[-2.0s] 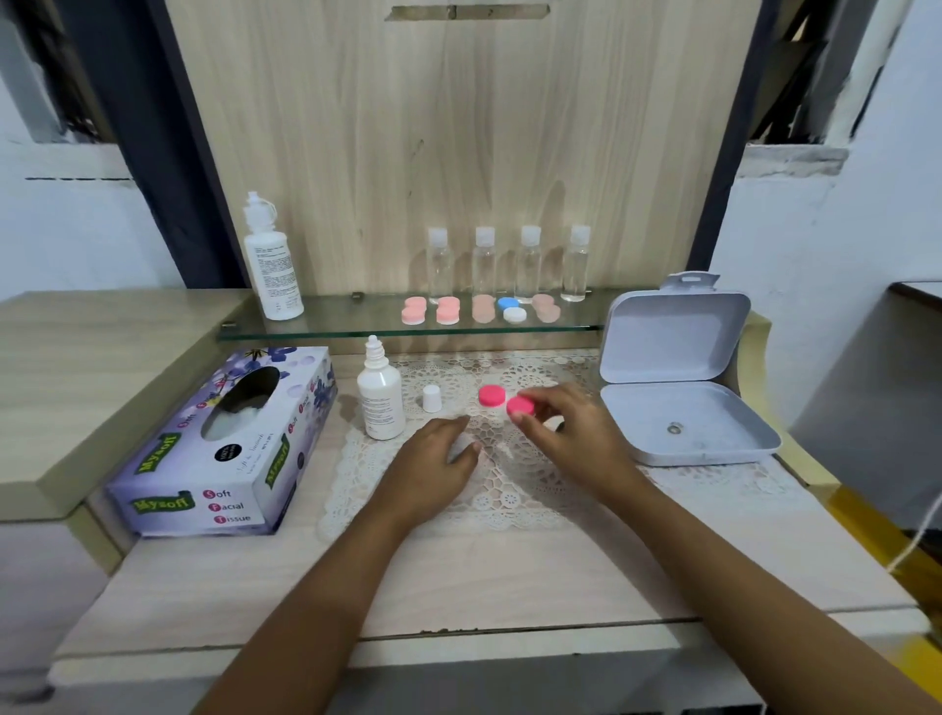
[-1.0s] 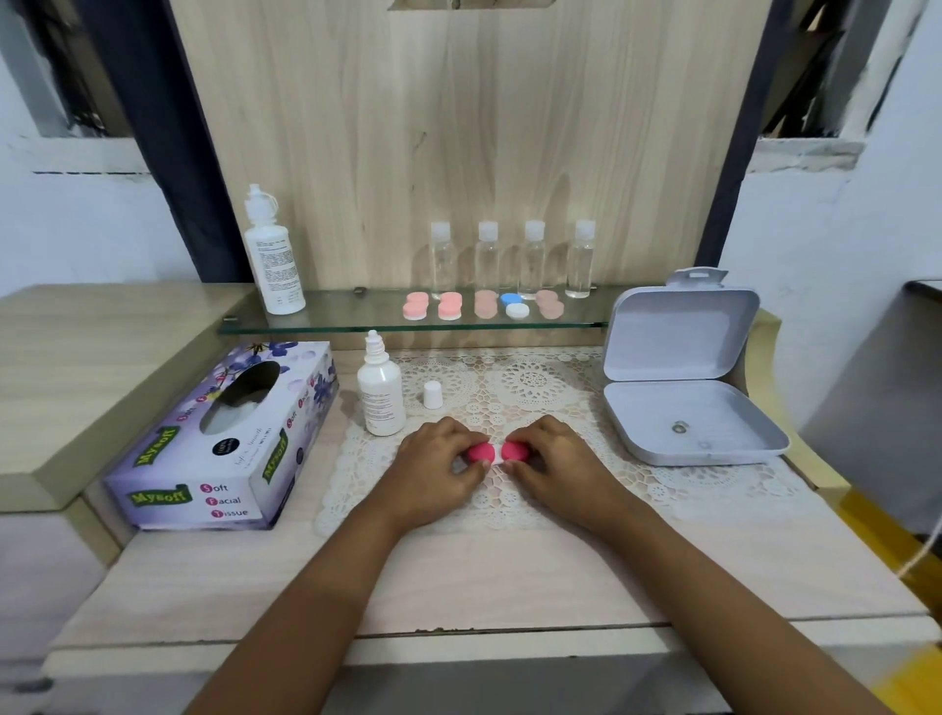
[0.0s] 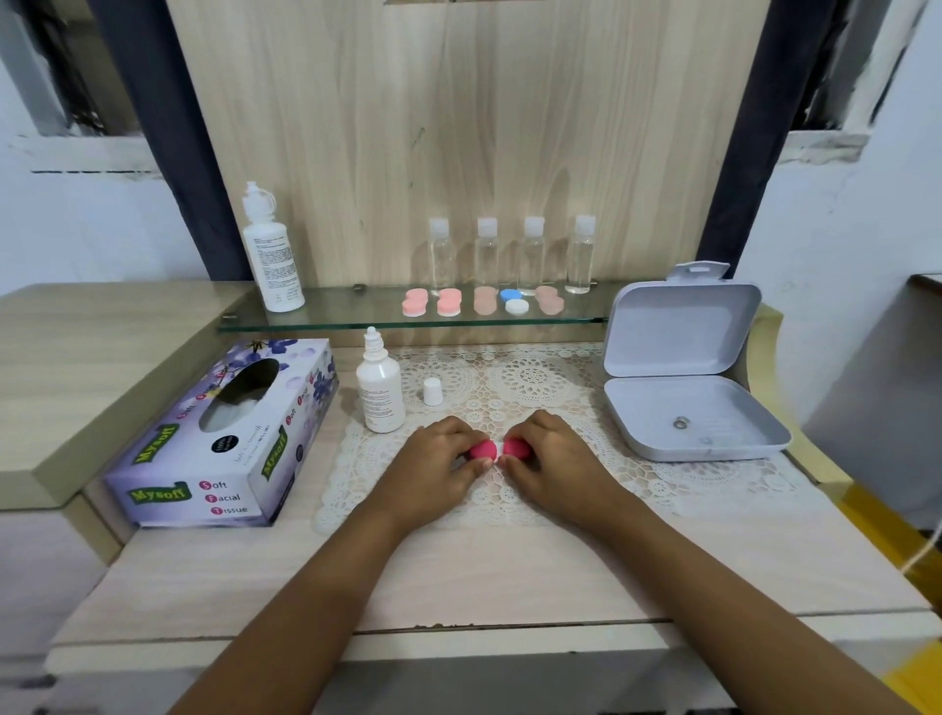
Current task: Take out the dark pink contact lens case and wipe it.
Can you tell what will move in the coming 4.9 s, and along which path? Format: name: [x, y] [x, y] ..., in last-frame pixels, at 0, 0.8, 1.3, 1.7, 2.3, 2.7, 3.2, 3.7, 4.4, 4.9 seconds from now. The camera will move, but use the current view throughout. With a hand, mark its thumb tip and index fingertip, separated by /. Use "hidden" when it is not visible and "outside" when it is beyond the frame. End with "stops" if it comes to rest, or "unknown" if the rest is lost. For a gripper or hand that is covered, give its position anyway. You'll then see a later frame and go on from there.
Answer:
dark pink lens case cap: [483, 450] [484, 450] [481, 451] [483, 451] [483, 453] [482, 450] [481, 449] [480, 448] [467, 421] [475, 421]
left hand: [491, 455]/[493, 435] [493, 455]/[494, 436] [489, 453]/[489, 445] [488, 458]/[496, 419] [478, 463]/[496, 434] [494, 461]/[491, 425] [489, 459]/[489, 444] [498, 457]/[478, 433] [478, 420]/[473, 397] [469, 422]/[482, 391]

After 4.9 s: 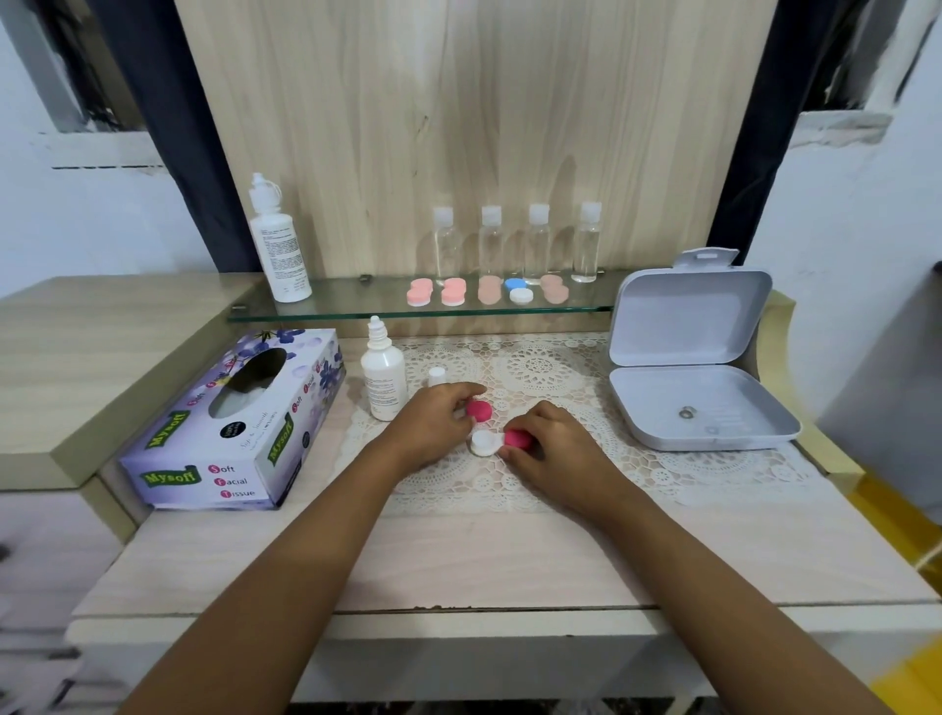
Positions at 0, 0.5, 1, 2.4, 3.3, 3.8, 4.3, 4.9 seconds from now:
left hand: [473, 410]/[486, 380] [500, 448]/[490, 427] stops
right hand: [499, 444]/[502, 433] [497, 446]/[505, 418] [500, 447]/[510, 437] [502, 445]/[511, 443] [501, 443]/[523, 444] [499, 440]/[513, 435] [495, 432]/[523, 427] [499, 437]/[519, 431]

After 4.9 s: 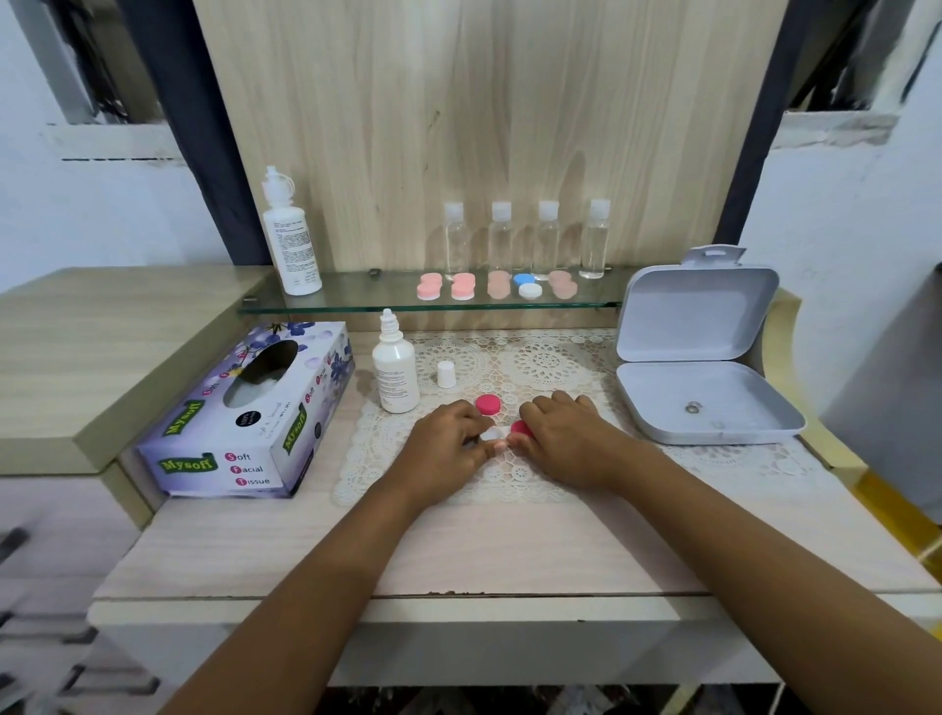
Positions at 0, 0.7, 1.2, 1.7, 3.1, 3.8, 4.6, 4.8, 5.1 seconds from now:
right hand: [508, 430]/[527, 424] [496, 418]/[530, 433] [504, 431]/[528, 420] [502, 444]/[523, 430] [503, 426]/[529, 423] [508, 434]/[527, 422] [501, 450]/[539, 450] [504, 451]/[539, 448] [508, 458]/[533, 450]

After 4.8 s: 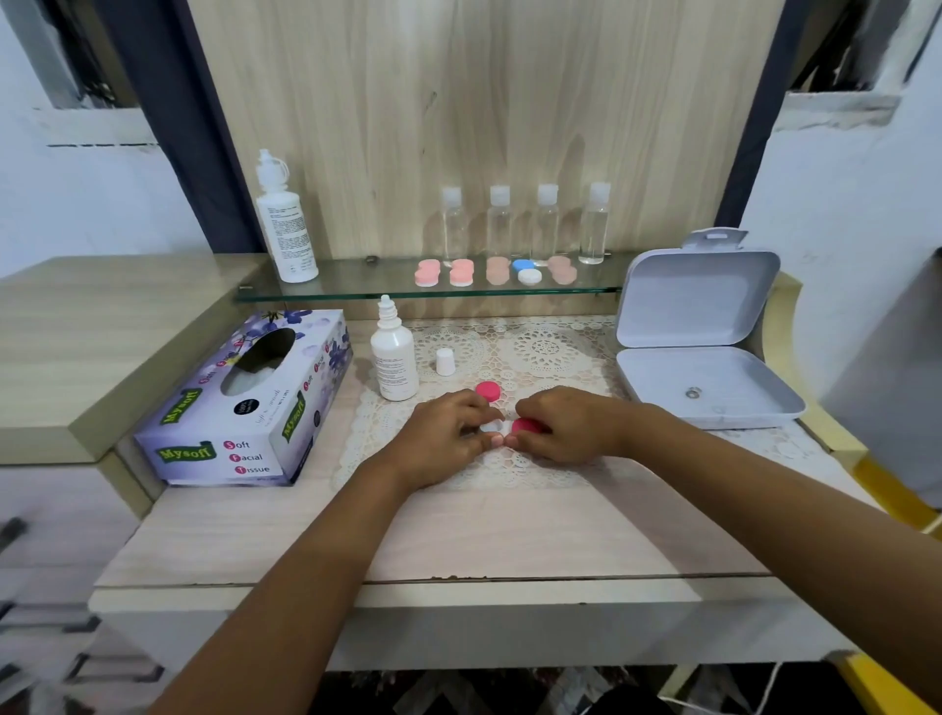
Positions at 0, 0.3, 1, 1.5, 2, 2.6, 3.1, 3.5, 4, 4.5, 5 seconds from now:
white contact lens case base: [506, 426] [505, 427] [503, 426] [505, 425] [504, 425] [506, 427] [507, 426] [528, 404] [654, 354] [687, 354] [676, 361]
dark pink lens case cap: [524, 427] [523, 430] [523, 426] [524, 424] [524, 424] [525, 391] stops
left hand: [502, 434]/[504, 415] [499, 433]/[504, 411] [501, 433]/[503, 411] [500, 434]/[502, 413] [501, 434]/[503, 414] [501, 434]/[503, 413] [501, 432]/[500, 405] [505, 428]/[492, 389] [502, 426]/[484, 391] [507, 427]/[486, 397] [504, 432]/[485, 408]
right hand: [504, 437]/[539, 434] [508, 444]/[533, 436] [511, 438]/[495, 411] [499, 437]/[501, 396] [503, 437]/[516, 406] [520, 394]/[526, 382] [510, 438]/[517, 415] [537, 409]/[542, 402] [659, 364]/[674, 345] [739, 396]/[715, 370] [729, 383]/[689, 376]

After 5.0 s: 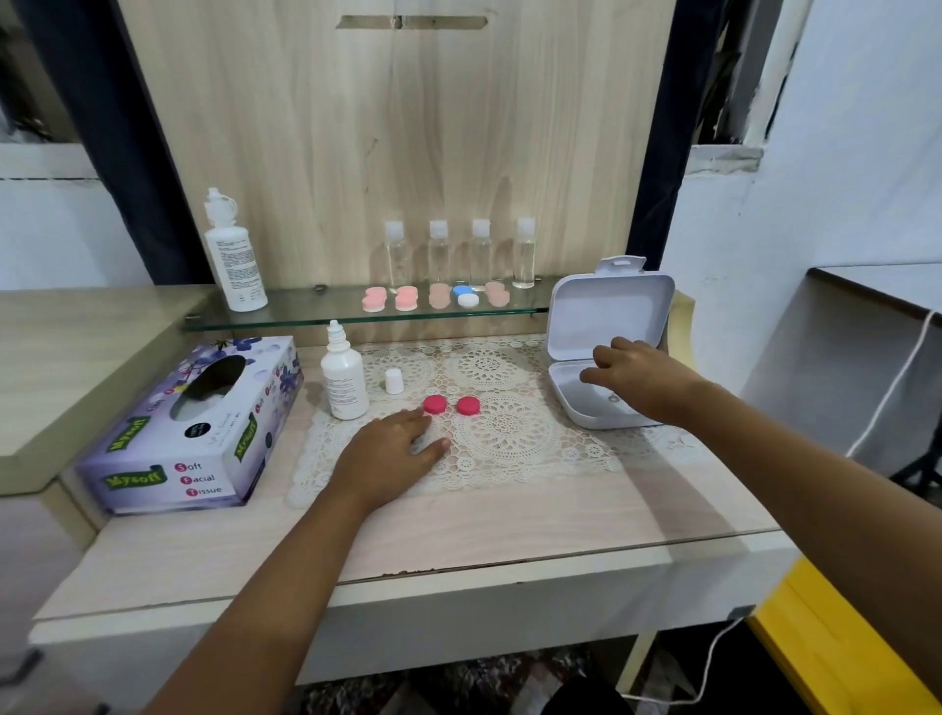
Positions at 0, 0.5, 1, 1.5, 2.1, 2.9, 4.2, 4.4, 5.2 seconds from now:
white contact lens case base: [598, 370] [511, 372] [462, 425] stops
white facial tissue: hidden hidden hidden hidden hidden hidden [214, 383] [226, 347] [432, 439]
left hand: [449, 441]/[433, 422] [454, 440]/[432, 426] [452, 437]/[434, 424] [437, 410]/[439, 388] [212, 338]/[225, 334] [225, 391]/[239, 391] [237, 349]/[240, 342] [225, 299]/[234, 290] [435, 409]/[442, 393]
right hand: [642, 387]/[609, 383] [524, 376]/[524, 352] [475, 426]/[476, 415] [476, 429]/[474, 417] [478, 431]/[477, 414] [477, 434]/[477, 417] [476, 434]/[477, 417] [477, 434]/[476, 418] [477, 431]/[472, 411]

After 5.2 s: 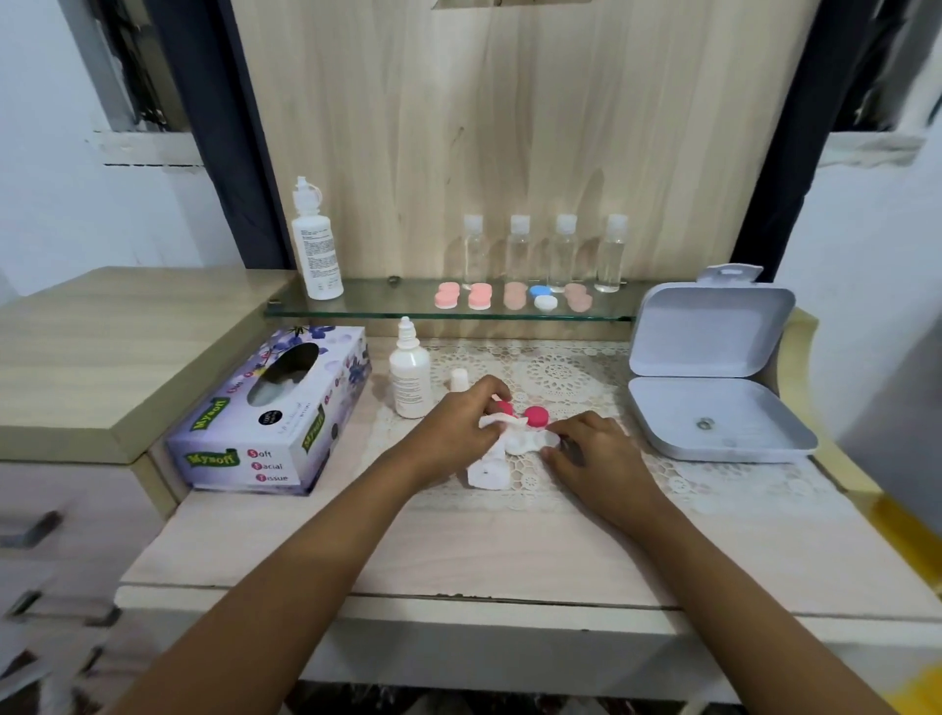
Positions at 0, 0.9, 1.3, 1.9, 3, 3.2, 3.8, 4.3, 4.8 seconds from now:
white facial tissue: [496, 450] [499, 453] [500, 460] [506, 457] [508, 447] [508, 446] [515, 447] [504, 453] [504, 409]
left hand: [502, 418]/[511, 401] [514, 447]/[521, 418] [514, 451]/[517, 442] [519, 452]/[521, 447] [517, 446]/[524, 431] [516, 448]/[523, 436] [521, 442]/[520, 431] [515, 444]/[513, 437] [503, 406]/[508, 395]
right hand: [545, 446]/[541, 423] [544, 445]/[543, 427] [544, 443]/[542, 425] [545, 443]/[543, 425] [543, 443]/[543, 423] [543, 443]/[543, 426] [543, 443]/[543, 430] [545, 444]/[545, 429] [555, 429]/[545, 401]

